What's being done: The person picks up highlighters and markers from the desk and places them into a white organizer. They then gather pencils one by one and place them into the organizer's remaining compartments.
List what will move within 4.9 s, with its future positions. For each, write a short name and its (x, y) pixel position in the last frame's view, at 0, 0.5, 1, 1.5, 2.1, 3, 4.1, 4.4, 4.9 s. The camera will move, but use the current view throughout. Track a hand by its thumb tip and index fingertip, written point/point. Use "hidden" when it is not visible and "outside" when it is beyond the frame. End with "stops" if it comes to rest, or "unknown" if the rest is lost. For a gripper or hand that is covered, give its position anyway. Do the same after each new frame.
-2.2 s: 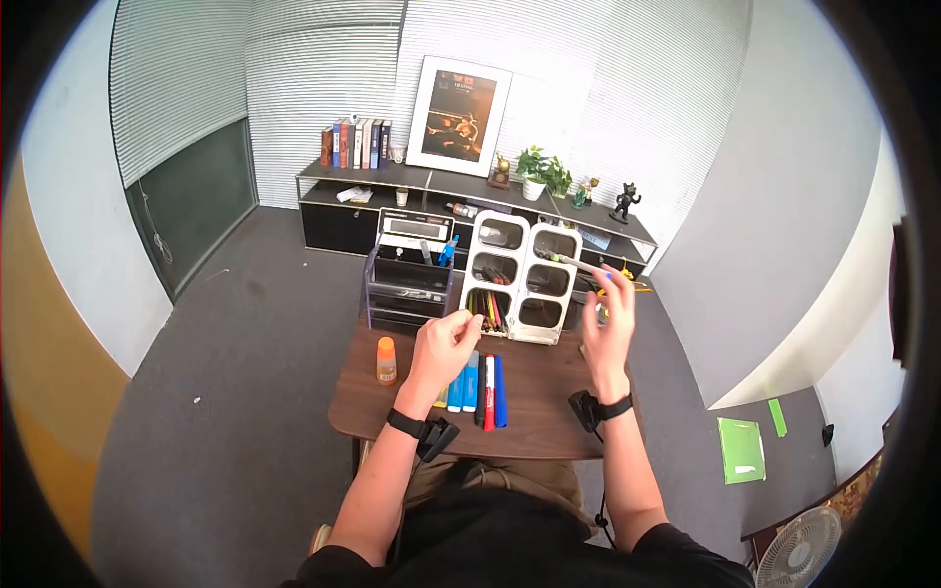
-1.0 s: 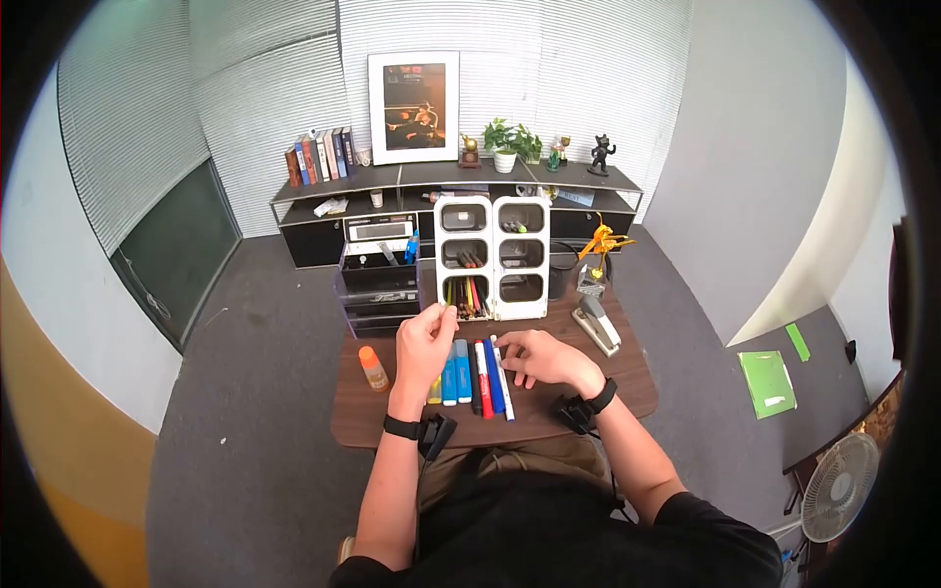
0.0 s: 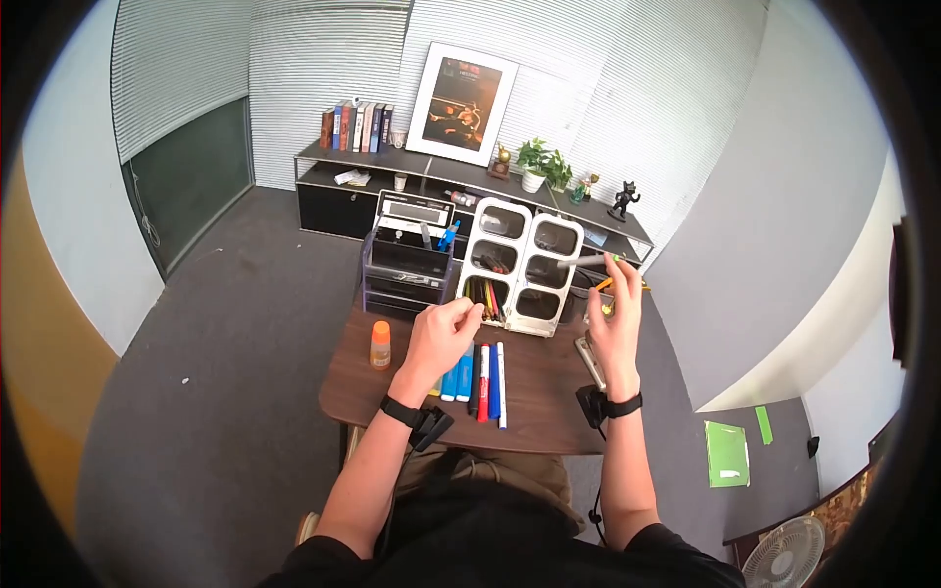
white marker with green tip: (587, 260) (556, 375) (528, 384) (512, 386) stops
short white marker with black cap: hidden hidden hidden hidden hidden (556, 242) (540, 366) (523, 387) (519, 390)
right hand: (595, 292)/(604, 257) (553, 356)/(552, 342) (523, 375)/(525, 351) (516, 380)/(513, 355) (553, 311)/(558, 288) (559, 268)/(556, 253) (541, 383)/(547, 375) (529, 415)/(531, 410) (527, 400)/(522, 389)

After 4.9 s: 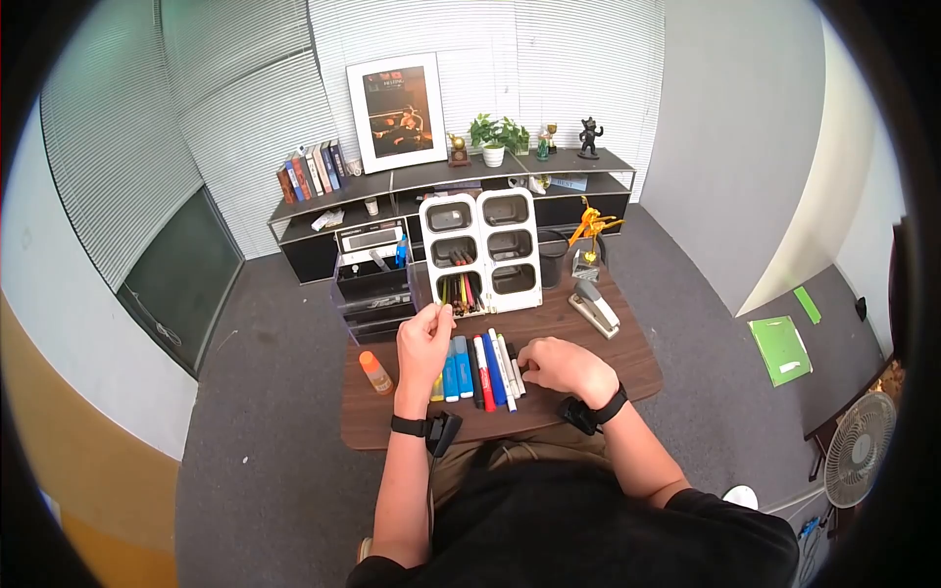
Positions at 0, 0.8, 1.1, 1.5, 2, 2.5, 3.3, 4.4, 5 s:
short white marker with black cap: hidden hidden hidden (493, 218) (515, 227) (542, 349) (530, 332) (523, 368) (521, 369)
right hand: (529, 376)/(523, 367) (494, 265)/(490, 230) (497, 263)/(490, 232) (501, 252)/(499, 220) (541, 229)/(539, 219) (546, 313)/(542, 315) (537, 320)/(535, 318) (524, 367)/(517, 341) (525, 359)/(514, 339)

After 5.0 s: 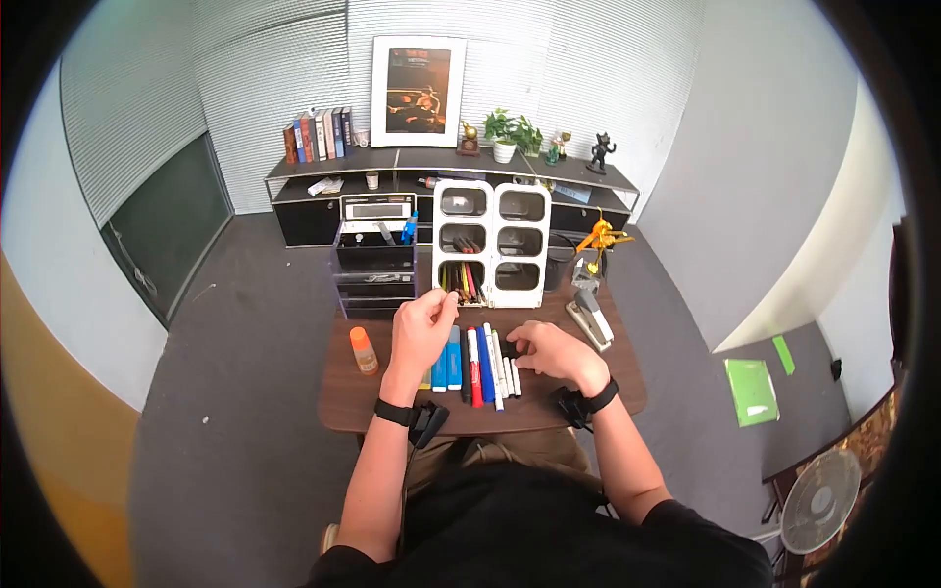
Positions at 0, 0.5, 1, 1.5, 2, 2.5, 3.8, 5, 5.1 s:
olive-brown pen: hidden hidden (458, 250) (545, 247) (533, 367) (524, 358) (499, 360) stops
right hand: (519, 360)/(510, 338) (512, 343)/(513, 327) (488, 278)/(475, 258) (557, 256)/(555, 247) (528, 334)/(531, 322) (514, 355)/(521, 344) (501, 356)/(501, 336) stops

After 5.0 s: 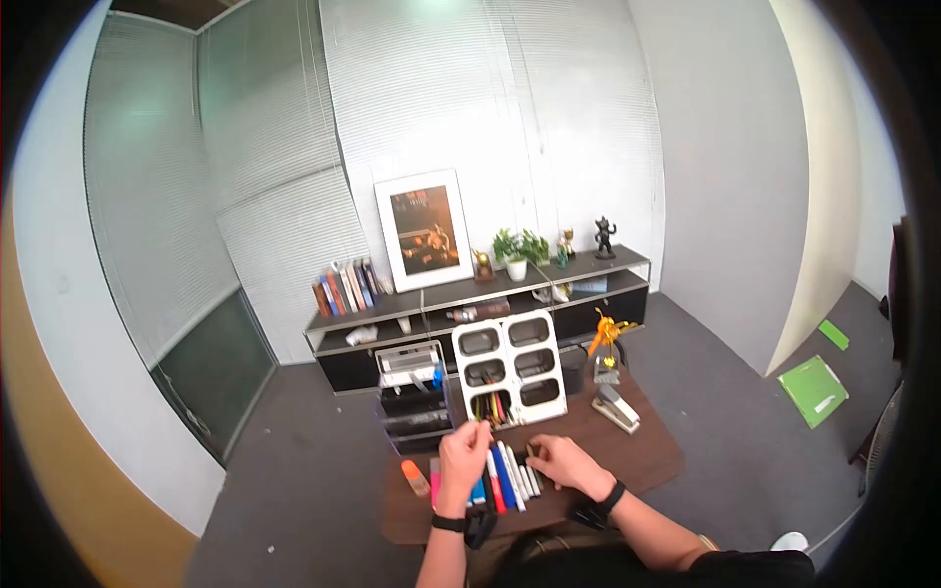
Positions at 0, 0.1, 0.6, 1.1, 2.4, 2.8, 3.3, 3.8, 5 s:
brown pen: hidden hidden hidden hidden (495, 381) (526, 404) (544, 415) (554, 437) (539, 468)
right hand: (529, 462)/(530, 448) (529, 462)/(531, 449) (524, 461)/(530, 451) (520, 464)/(527, 444) (522, 399)/(512, 385) (557, 409)/(549, 398) (578, 412)/(570, 403) (581, 435)/(580, 431) (542, 458)/(538, 451)

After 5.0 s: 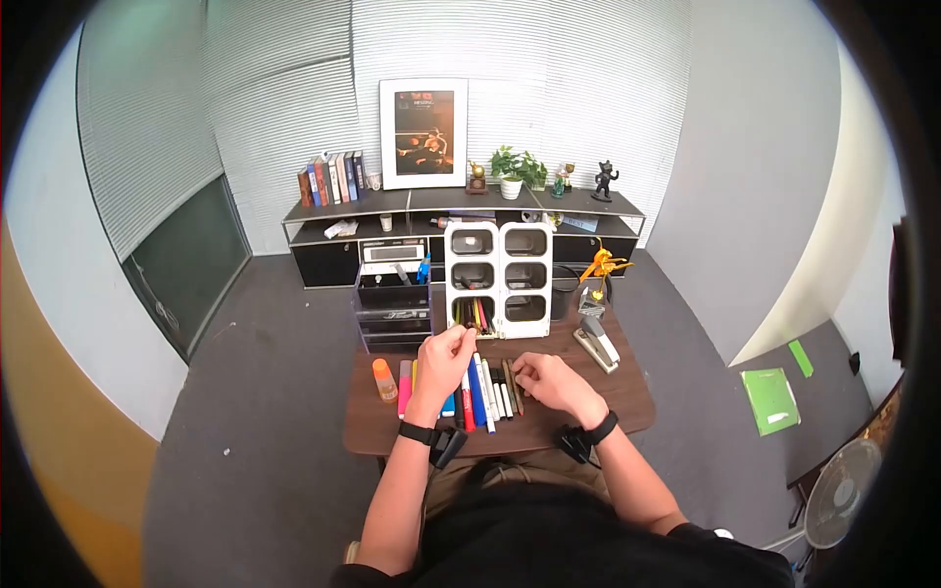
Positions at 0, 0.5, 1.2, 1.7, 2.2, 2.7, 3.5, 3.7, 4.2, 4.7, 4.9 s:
brown pen: hidden hidden (462, 283) (551, 300) (543, 385) (521, 385) stops
dark green pencil: hidden hidden hidden hidden hidden hidden hidden hidden (494, 317) (517, 316) (548, 332)
right hand: (522, 379)/(518, 370) (519, 368)/(516, 359) (477, 304)/(470, 290) (561, 297)/(559, 286) (533, 361)/(536, 351) (520, 377)/(516, 361) (507, 366)/(501, 325) (503, 353)/(493, 317) (515, 344)/(500, 321) (536, 322)/(536, 310) (562, 305)/(564, 303)

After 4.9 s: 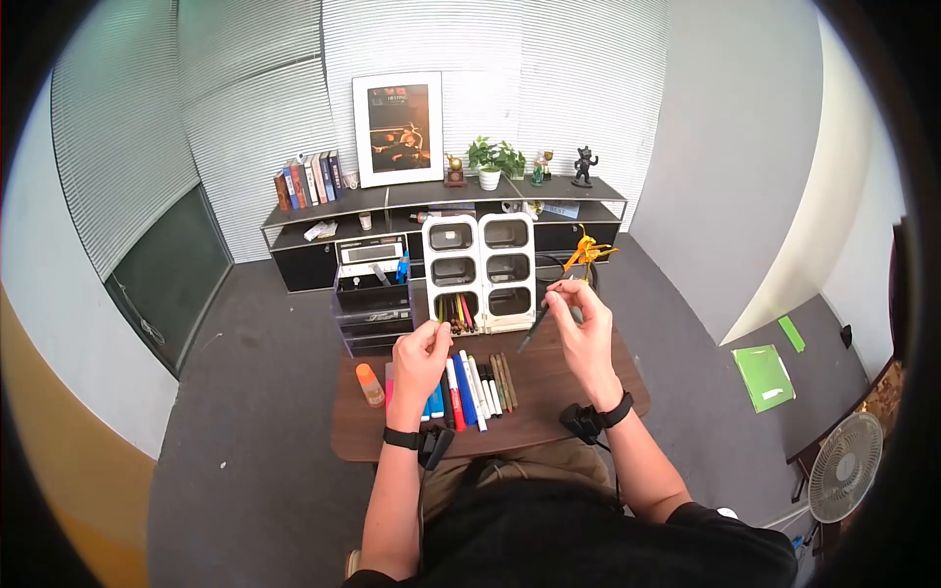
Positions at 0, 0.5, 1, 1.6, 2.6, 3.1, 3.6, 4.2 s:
dark green pencil: (534, 326) (522, 376) (513, 378) stops
dark pencil: hidden hidden hidden (470, 317) (527, 369) (519, 372) (518, 379) (520, 388)
right hand: (547, 297)/(549, 294) (524, 348)/(528, 337) (513, 363)/(512, 360) (481, 337)/(472, 317) (528, 345)/(533, 333) (521, 377)/(515, 356) (516, 377)/(513, 359) (484, 342)/(473, 322)

